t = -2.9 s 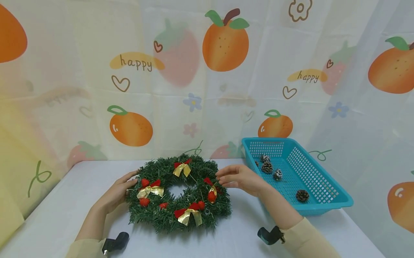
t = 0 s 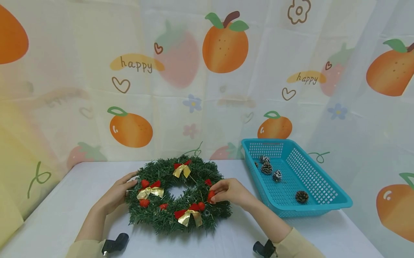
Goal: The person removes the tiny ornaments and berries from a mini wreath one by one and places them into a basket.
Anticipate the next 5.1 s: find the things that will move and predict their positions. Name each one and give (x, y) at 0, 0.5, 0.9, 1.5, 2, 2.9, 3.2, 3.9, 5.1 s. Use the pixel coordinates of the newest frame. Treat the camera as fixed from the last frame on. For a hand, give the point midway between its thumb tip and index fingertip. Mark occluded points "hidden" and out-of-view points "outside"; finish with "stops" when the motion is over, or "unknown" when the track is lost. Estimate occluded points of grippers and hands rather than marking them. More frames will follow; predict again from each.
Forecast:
small red berry ornament: (212, 196) (213, 193) (214, 189) (219, 183) (224, 179) (227, 179) (230, 177) (238, 173) (263, 163)
right hand: (207, 194) (208, 192) (209, 188) (215, 181) (219, 179) (222, 179) (225, 177) (233, 172) (258, 162)

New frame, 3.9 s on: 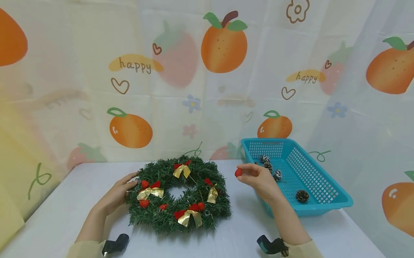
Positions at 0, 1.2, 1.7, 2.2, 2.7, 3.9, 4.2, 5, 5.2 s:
small red berry ornament: (238, 173) (263, 163) (274, 165) (276, 171) (292, 190) stops
right hand: (233, 172) (257, 162) (267, 163) (270, 169) (270, 170) (269, 162) (262, 164) (242, 168) (230, 173)

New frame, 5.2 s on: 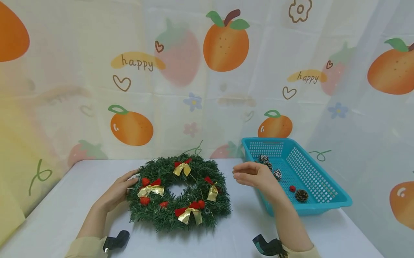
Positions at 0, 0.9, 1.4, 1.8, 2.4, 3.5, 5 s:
small red berry ornament: (201, 204) (201, 204) (201, 204) (201, 204) (202, 204) (202, 202) (209, 185)
right hand: (230, 172) (202, 182) (197, 189) (197, 194) (197, 201) (197, 200) (204, 183)

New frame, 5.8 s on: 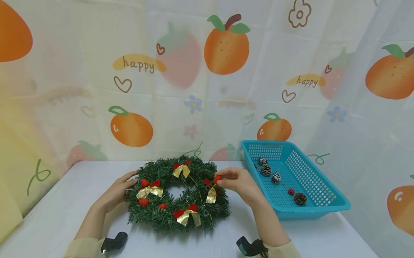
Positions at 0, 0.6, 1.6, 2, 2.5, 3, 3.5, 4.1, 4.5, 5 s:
small red berry ornament: (217, 179) (226, 174) (244, 167) (251, 166) (260, 166) (266, 166) (274, 167) (275, 168) (288, 195) (288, 195)
right hand: (214, 178) (222, 172) (239, 165) (247, 163) (254, 162) (260, 163) (268, 163) stops

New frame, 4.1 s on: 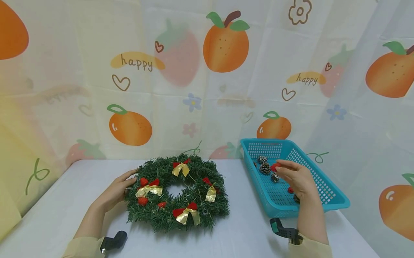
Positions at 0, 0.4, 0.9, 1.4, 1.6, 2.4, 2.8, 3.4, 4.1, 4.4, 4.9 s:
small red berry ornament: (275, 167) (287, 194) stops
right hand: (270, 162) (270, 162) (269, 162) (267, 160) (264, 160) (253, 160) (249, 160) (229, 166) (198, 172) (185, 174) (168, 179)

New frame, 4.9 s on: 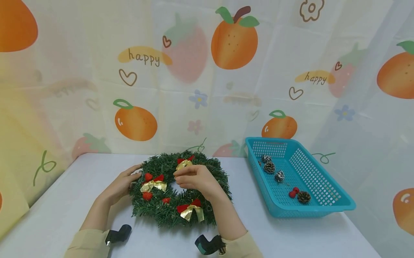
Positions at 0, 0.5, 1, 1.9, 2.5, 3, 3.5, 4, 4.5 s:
small red berry ornament: (166, 201) (166, 201) (166, 201) (165, 199) (164, 199) (164, 200) (165, 198) (166, 195) (169, 191)
right hand: (173, 175) (164, 182) (163, 188) (160, 198) (160, 199) (160, 196) (161, 194) (163, 191) (165, 187)

